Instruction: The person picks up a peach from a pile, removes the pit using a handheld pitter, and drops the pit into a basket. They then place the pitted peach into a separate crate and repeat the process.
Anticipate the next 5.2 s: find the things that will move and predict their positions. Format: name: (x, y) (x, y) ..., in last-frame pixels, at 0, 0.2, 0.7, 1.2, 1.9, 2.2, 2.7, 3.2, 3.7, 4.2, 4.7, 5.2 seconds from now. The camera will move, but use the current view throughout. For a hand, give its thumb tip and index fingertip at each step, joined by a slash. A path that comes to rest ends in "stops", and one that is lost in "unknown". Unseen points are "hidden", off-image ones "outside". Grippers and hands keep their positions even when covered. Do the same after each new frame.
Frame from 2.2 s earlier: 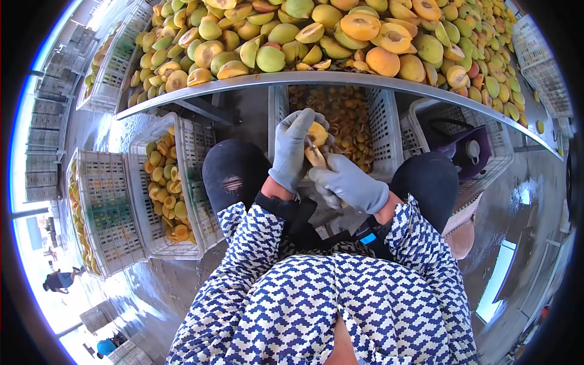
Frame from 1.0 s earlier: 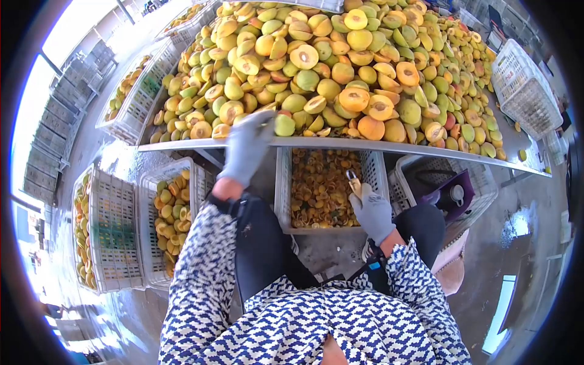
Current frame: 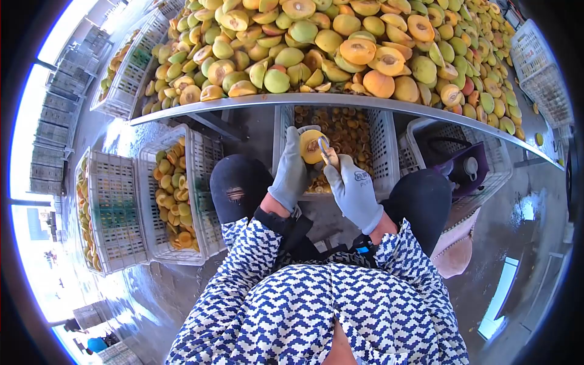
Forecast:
wooden-handled pitter: (328, 153) (327, 153) (319, 162) (340, 161) (346, 144) (342, 144) (319, 153) (319, 162) (318, 173) (321, 156) (352, 182) (354, 137)
yellow peach half: (312, 146) (317, 142) (322, 146) (164, 174) hidden hidden hidden hidden hidden hidden hidden hidden
yellow peach half: (258, 73) (258, 73) (258, 73) (258, 73) (260, 66) (276, 112) (310, 141) (315, 144) (320, 157) (296, 137) hidden hidden
green-skinned peach half: (276, 81) (276, 81) (276, 81) (276, 81) (276, 81) (276, 81) (276, 81) (276, 81) (276, 81) (276, 81) (276, 81) (293, 72)
left hand: (291, 127)/(316, 128) (297, 127)/(318, 128) (308, 125)/(326, 132) (150, 169)/(155, 159) (268, 64)/(254, 60) (267, 102)/(273, 89) (290, 126)/(310, 126) (306, 129)/(310, 134) (313, 134)/(322, 148) (270, 123)/(295, 126) (159, 178)/(147, 174) (300, 80)/(285, 65)
right hand: (326, 169)/(334, 168) (324, 167)/(335, 166) (321, 168)/(317, 184) (338, 170)/(349, 174) (344, 157)/(352, 158) (336, 159)/(344, 158) (319, 168)/(328, 162) (315, 175)/(323, 167) (316, 182)/(318, 196) (319, 166)/(317, 182) (355, 185)/(355, 184) (353, 152)/(357, 146)

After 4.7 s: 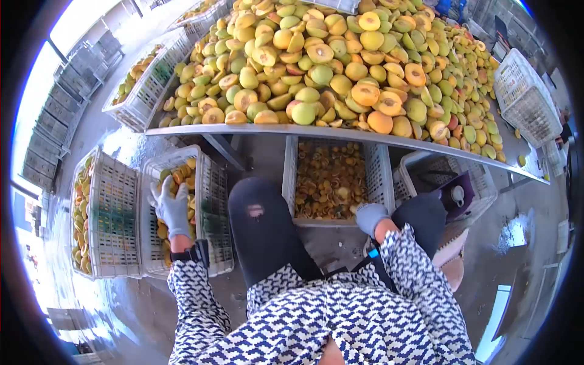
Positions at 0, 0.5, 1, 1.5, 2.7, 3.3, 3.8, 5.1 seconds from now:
wooden-handled pitter: (353, 208) (360, 165) (359, 159) (363, 162) (330, 185) (346, 196) (350, 193) (338, 180)
green-skinned peach half: (304, 113) (311, 109) (311, 103) (327, 156) (330, 169) (210, 175) hidden hidden
yellow-orange peach half: (266, 118) (266, 118) (266, 118) (266, 118) (266, 118) (266, 118) (266, 118) (331, 166)
left hand: (176, 187)/(164, 181) (318, 115)/(306, 102) (320, 111)/(310, 98) (329, 153)/(329, 144) (322, 153)/(330, 158) (197, 163)/(204, 157) (264, 118)/(258, 104) (322, 152)/(330, 152)
right hand: (356, 211)/(355, 210) (360, 176)/(363, 172) (360, 168)/(357, 170) (361, 172)/(359, 170) (329, 192)/(328, 201) (347, 205)/(353, 200) (348, 201)/(357, 199) (332, 190)/(342, 189)

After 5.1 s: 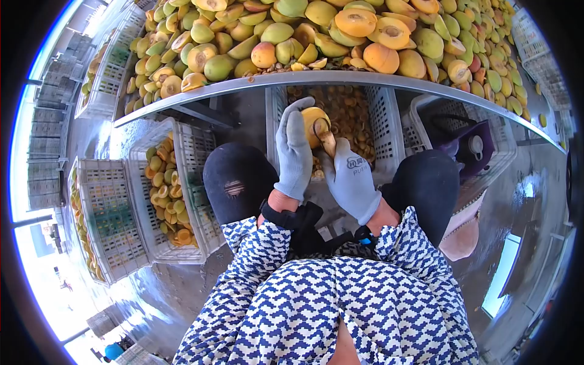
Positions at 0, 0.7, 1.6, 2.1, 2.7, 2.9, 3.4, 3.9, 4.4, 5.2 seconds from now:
wooden-handled pitter: (328, 141) (319, 151) (322, 165) (320, 166) (322, 174) (328, 173) (350, 154) (338, 149) (333, 146) (332, 145)
yellow-orange peach half: (315, 125) (315, 127) (320, 141) (320, 144) (321, 153) (323, 154) (279, 130) hidden hidden hidden
yellow peach half: (203, 57) (203, 57) (203, 57) (203, 57) (203, 57) (203, 57) (203, 57) (203, 57) (189, 43) (318, 133)
left hand: (295, 112)/(311, 106) (306, 115)/(312, 114) (318, 127)/(316, 130) (321, 133)/(317, 132) (323, 140)/(330, 145) (321, 135)/(333, 141) (247, 116)/(276, 111) (161, 107)/(151, 95) (198, 50)/(180, 36) (290, 117)/(316, 115)
right hand: (320, 157)/(333, 153) (313, 162)/(321, 157) (317, 178)/(316, 187) (318, 180)/(313, 187) (320, 188)/(323, 194) (326, 187)/(329, 198) (349, 166)/(357, 159) (336, 162)/(347, 154) (333, 162)/(338, 149) (329, 156)/(341, 154)

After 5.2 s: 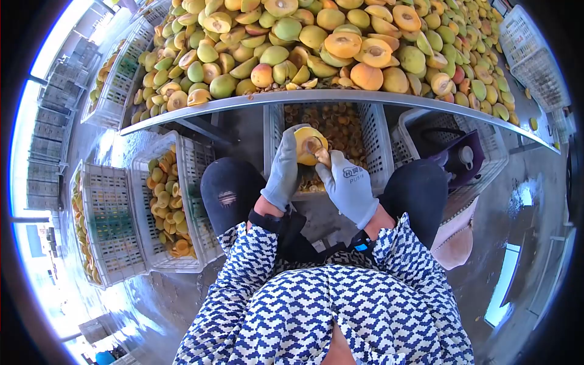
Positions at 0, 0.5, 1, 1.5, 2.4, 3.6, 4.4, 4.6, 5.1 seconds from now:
wooden-handled pitter: (322, 156) (319, 152) (317, 169) (311, 178) (326, 150) (348, 140) (311, 168) (318, 158) (314, 156)
yellow peach half: (309, 145) (311, 142) (315, 154) (316, 159) hidden hidden hidden hidden hidden
yellow peach half: hidden hidden hidden hidden hidden (312, 148) (308, 142) (300, 147) (306, 143)
left hand: (284, 131)/(308, 130) (297, 128)/(310, 124) (307, 138)/(316, 137) (306, 141)/(319, 143) (166, 143)/(156, 131) (295, 137)/(317, 136) (293, 135)/(301, 127) (279, 133)/(293, 129) (287, 132)/(298, 128)
right hand: (319, 166)/(331, 164) (317, 165)/(326, 165) (316, 175)/(317, 189) (318, 178)/(315, 202) (323, 162)/(331, 172) (335, 153)/(346, 145) (313, 177)/(319, 171) (315, 171)/(325, 163) (311, 171)/(321, 164)

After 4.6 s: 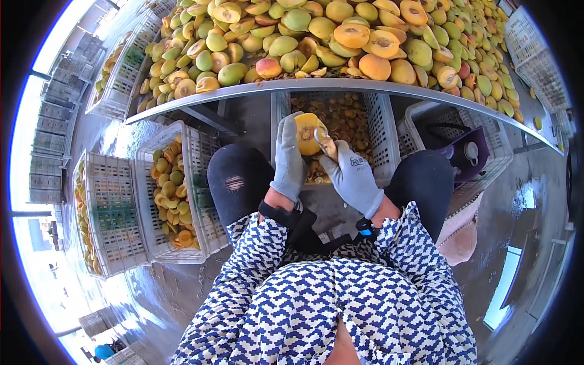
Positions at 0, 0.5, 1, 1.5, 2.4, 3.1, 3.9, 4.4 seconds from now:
wooden-handled pitter: (327, 144) (323, 143) (318, 147) (325, 158) (351, 149) (412, 113) (343, 135) (318, 141)
yellow peach half: (308, 133) (314, 130) (314, 129) (321, 143) (264, 127) hidden hidden hidden
orange peach half: (382, 44) (382, 44) (382, 44) (382, 44) (382, 44) (388, 43) (308, 137) (307, 131)
left hand: (288, 119)/(301, 116) (296, 118)/(307, 115) (302, 120)/(306, 117) (312, 126)/(316, 126) (231, 117)/(256, 108) (388, 53)/(393, 28) (309, 137)/(307, 123) (283, 118)/(297, 109)
right hand: (323, 157)/(333, 149) (319, 158)/(329, 152) (316, 162)/(322, 154) (324, 177)/(329, 178) (348, 158)/(358, 154) (405, 117)/(398, 118) (342, 151)/(344, 150) (315, 156)/(324, 154)

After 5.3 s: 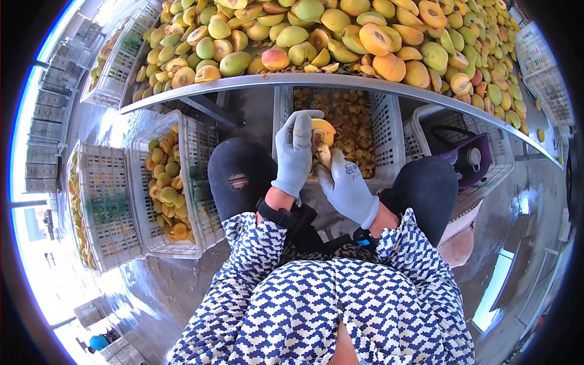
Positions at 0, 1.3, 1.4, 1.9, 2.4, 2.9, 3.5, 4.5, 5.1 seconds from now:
wooden-handled pitter: (323, 153) (422, 121) (429, 122) (432, 124) (391, 129) (351, 120) (333, 137) (326, 152) (338, 146)
yellow peach half: hidden hidden hidden hidden (336, 75) (330, 129) (322, 122) (323, 129) (315, 125)
left hand: (307, 116)/(321, 117) (350, 51)/(338, 40) (385, 41)/(373, 30) (380, 24)/(378, 10) (333, 74)/(339, 61) (313, 110)/(329, 110) (299, 109)/(317, 106) (310, 112)/(319, 114) (294, 109)/(321, 115)
right hand: (315, 170)/(326, 161) (415, 131)/(407, 139) (423, 131)/(416, 138) (427, 134)/(420, 142) (383, 148)/(384, 148) (346, 133)/(353, 123) (329, 153)/(341, 150) (322, 167)/(321, 178) (344, 157)/(340, 177)

